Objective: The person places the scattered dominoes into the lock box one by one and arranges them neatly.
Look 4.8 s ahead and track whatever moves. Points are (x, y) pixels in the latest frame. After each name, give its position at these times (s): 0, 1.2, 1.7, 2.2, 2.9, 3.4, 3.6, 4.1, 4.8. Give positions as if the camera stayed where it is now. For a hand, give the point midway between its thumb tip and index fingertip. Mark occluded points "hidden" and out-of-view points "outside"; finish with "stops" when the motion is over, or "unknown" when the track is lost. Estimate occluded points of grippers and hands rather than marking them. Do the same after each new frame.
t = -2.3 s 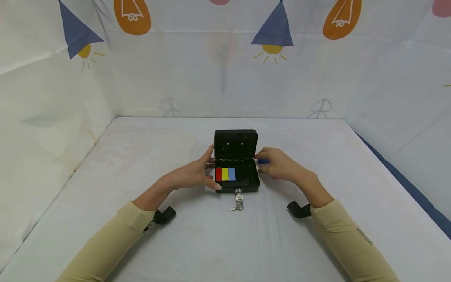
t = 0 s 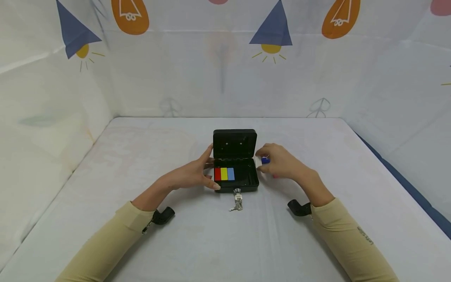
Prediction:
white domino: (258, 162) (254, 162) (247, 166) (241, 171) (239, 172) stops
right hand: (258, 164) (253, 164) (246, 169) (240, 174) (237, 174) stops

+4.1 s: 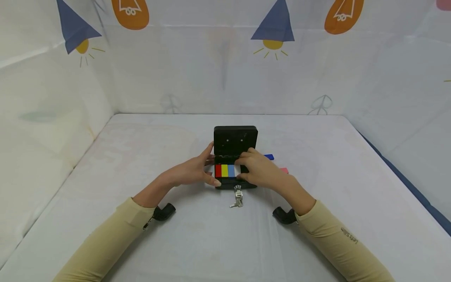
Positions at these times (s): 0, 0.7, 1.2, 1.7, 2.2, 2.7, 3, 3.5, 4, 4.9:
right hand: (236, 173) (236, 173) (239, 169) (243, 165) (252, 161) (260, 156) (263, 156) (267, 158) (268, 159) (271, 160)

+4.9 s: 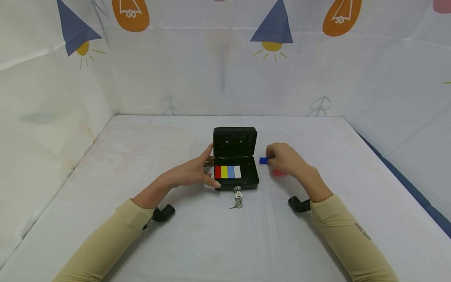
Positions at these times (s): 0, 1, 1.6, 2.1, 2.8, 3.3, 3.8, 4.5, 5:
dark blue domino: (265, 161) (262, 156) (256, 157) (251, 159) (243, 165) (242, 166) (243, 171) stops
right hand: (271, 161) (266, 157) (260, 158) (254, 160) (246, 168) (245, 169) stops

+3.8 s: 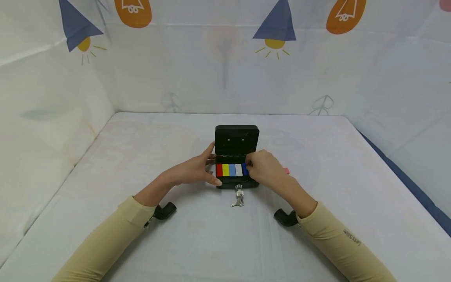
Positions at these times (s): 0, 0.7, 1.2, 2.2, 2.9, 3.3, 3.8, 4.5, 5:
pink domino: (286, 171) (286, 171) (286, 171) (286, 171) (286, 171) (281, 173) (280, 169) (279, 165) (273, 165)
right hand: (248, 167) (246, 170) (246, 169) (261, 159) (281, 170) (285, 172) (282, 174) (281, 173) (275, 168)

